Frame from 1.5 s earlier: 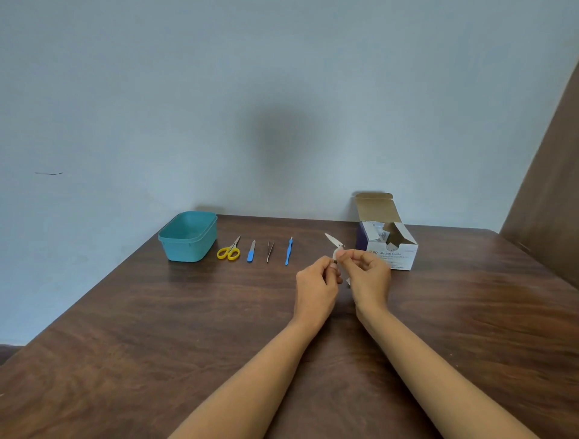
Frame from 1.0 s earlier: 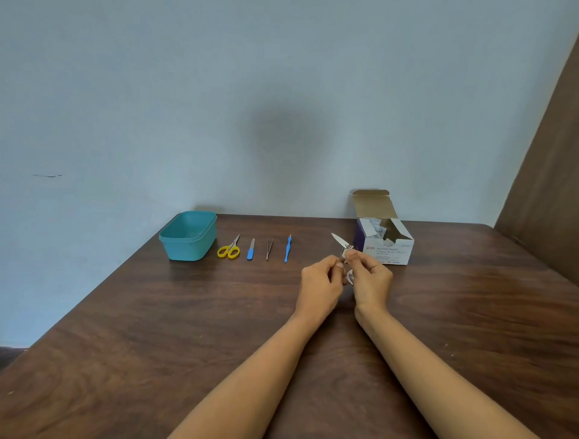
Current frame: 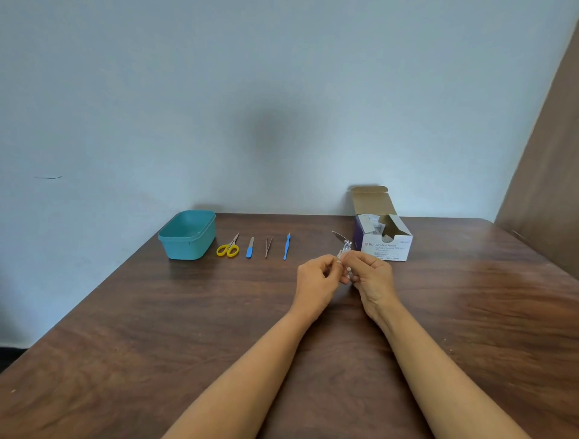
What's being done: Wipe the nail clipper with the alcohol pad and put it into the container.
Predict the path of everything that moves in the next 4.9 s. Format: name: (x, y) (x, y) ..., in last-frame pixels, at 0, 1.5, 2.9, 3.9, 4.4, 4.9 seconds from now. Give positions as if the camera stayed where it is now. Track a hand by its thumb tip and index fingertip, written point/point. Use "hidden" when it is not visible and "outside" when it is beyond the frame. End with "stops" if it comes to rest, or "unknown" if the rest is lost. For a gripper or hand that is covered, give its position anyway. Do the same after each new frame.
metal nail clipper: (346, 250) (347, 255) (336, 257) (327, 250) (326, 260) (328, 271)
white alcohol pad: (342, 255) (346, 258) (337, 268) (332, 270) (344, 253) (333, 251)
left hand: (339, 262)/(346, 275) (343, 267)/(350, 281) (335, 256)/(341, 260) (326, 248)/(335, 253) (330, 252)/(336, 262) (334, 262)/(339, 273)
right hand: (341, 257)/(340, 256) (341, 254)/(364, 259) (334, 272)/(355, 262) (332, 274)/(351, 269) (345, 257)/(349, 253) (337, 254)/(337, 250)

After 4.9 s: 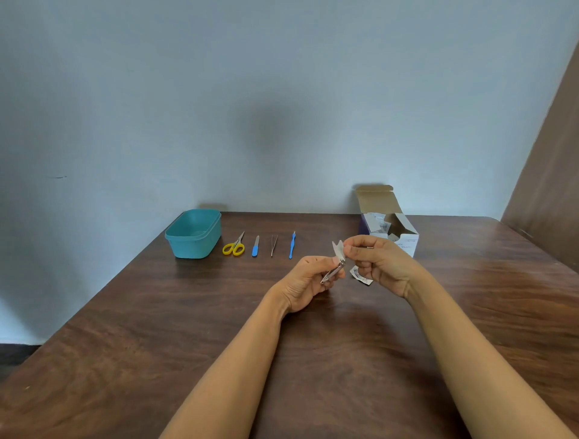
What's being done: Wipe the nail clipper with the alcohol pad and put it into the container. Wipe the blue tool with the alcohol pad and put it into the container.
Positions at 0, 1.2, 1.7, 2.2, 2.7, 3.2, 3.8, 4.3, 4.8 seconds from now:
metal nail clipper: (335, 270) (323, 249) (324, 246) (323, 248) (309, 245) (265, 203) hidden hidden hidden
white alcohol pad: (339, 250) (337, 242) (327, 258) (323, 263) (326, 270) (305, 250) (280, 244) (277, 246) (291, 236)
left hand: (341, 261)/(346, 272) (322, 244)/(330, 245) (321, 241)/(326, 243) (320, 243)/(328, 245) (308, 238)/(314, 239) (261, 192)/(270, 197) (197, 216)/(189, 211) (199, 217)/(200, 217) (206, 204)/(202, 197)
right hand: (343, 253)/(343, 249) (333, 244)/(356, 246) (325, 261)/(343, 258) (322, 262)/(334, 260) (323, 268)/(334, 266) (305, 251)/(312, 249) (276, 243)/(284, 246) (273, 244)/(281, 245) (287, 236)/(296, 236)

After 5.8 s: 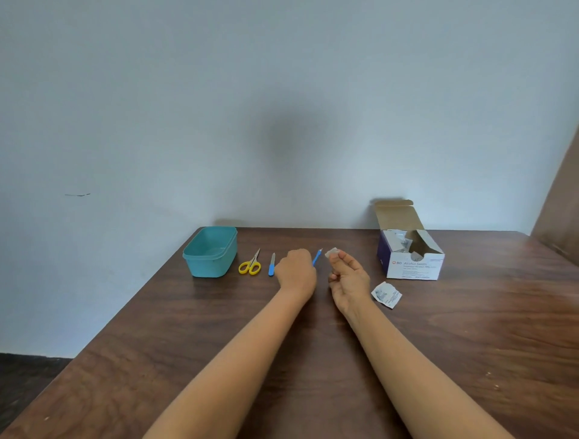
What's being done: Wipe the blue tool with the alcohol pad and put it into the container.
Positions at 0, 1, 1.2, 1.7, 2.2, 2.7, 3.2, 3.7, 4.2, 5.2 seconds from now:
white alcohol pad: (331, 253) (354, 276) (353, 274) (351, 272) (354, 270) (354, 276) stops
slim blue cuticle tool: (316, 260) (343, 288) (339, 287) (336, 284) (334, 284) (336, 287) (337, 285) (338, 285) stops
left hand: (306, 262)/(302, 259) (329, 299)/(330, 301) (325, 298)/(327, 300) (321, 293)/(325, 295) (317, 291)/(323, 293) (320, 292)/(325, 294) (321, 291)/(325, 294) (322, 291)/(327, 292) (323, 293)/(329, 296) (328, 291)/(333, 286)
right hand: (327, 257)/(336, 253) (357, 281)/(360, 274) (355, 279)/(360, 274) (357, 277)/(361, 272) (355, 276)/(362, 270) (354, 278)/(361, 271) (355, 278)/(362, 271) (358, 276)/(362, 270) (352, 273)/(351, 271) (360, 270)/(358, 275)

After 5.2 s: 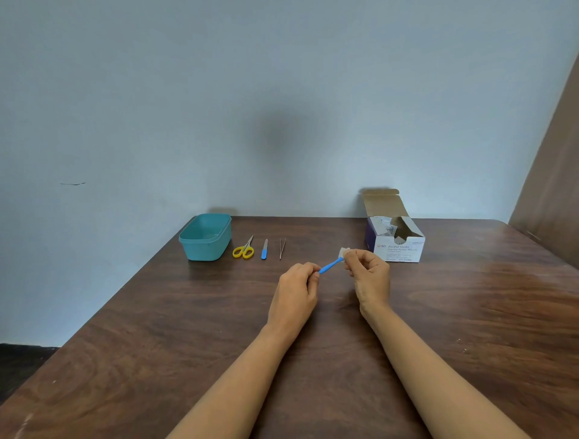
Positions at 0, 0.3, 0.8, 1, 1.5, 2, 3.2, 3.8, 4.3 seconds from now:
white alcohol pad: (344, 253) (343, 256) (344, 255) (342, 256) (346, 252) (346, 254) (339, 253) (342, 257) (357, 251)
slim blue cuticle tool: (328, 267) (326, 268) (326, 267) (324, 268) (328, 266) (330, 268) (326, 264) (335, 272) (346, 270)
left hand: (316, 269)/(321, 266) (312, 269)/(318, 265) (313, 269)/(319, 265) (310, 268)/(317, 267) (315, 270)/(320, 266) (316, 272)/(322, 269) (318, 273)/(323, 272) (328, 279)/(332, 281) (340, 279)/(351, 282)

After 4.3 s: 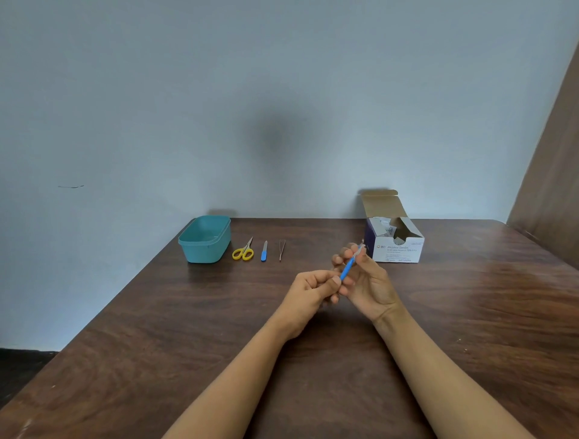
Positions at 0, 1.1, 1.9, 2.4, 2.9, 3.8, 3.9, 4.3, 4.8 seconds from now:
white alcohol pad: (356, 252) (342, 256) (351, 253) (346, 251) (349, 253) (344, 250) (343, 251) (339, 251) (338, 253)
left hand: (340, 280)/(351, 283) (334, 281)/(339, 283) stops
right hand: (355, 247)/(350, 252) (341, 254)/(337, 256) (350, 246)/(344, 251) (345, 249)/(341, 250) (349, 250)/(343, 251) (346, 251)/(339, 249) (344, 251)/(338, 250) (341, 252)/(333, 254) (339, 251)/(330, 257)

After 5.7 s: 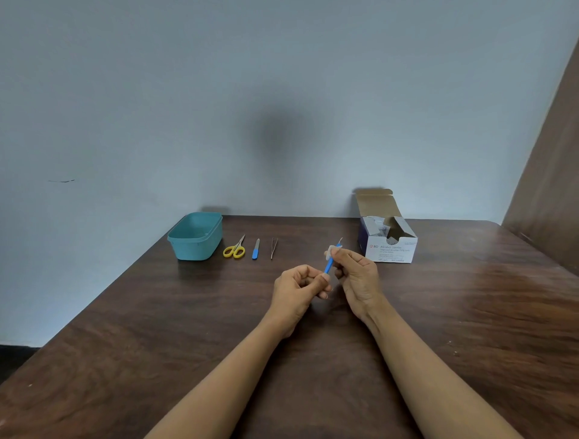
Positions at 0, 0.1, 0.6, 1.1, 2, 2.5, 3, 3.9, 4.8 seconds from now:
white alcohol pad: (332, 251) (333, 250) (341, 248) (322, 256) (340, 248) (321, 258) (319, 263) (309, 289) (305, 247)
slim blue cuticle tool: (328, 267) (329, 266) (330, 268) (322, 266) (331, 266) (320, 268) (321, 268) (307, 277) (307, 252)
left hand: (327, 279)/(329, 280) (327, 279)/(329, 280) (324, 277)/(333, 283) (318, 271)/(329, 283) (325, 274)/(334, 284) (317, 272)/(319, 282) (306, 259)/(312, 262) (302, 258)/(312, 260) (307, 234)/(319, 241)
right hand: (331, 251)/(327, 252) (333, 250)/(328, 249) (337, 242)/(335, 250) (324, 257)/(314, 263) (340, 246)/(332, 250) (321, 260)/(315, 260) (318, 262)/(312, 265) (309, 295)/(305, 294) (301, 241)/(296, 246)

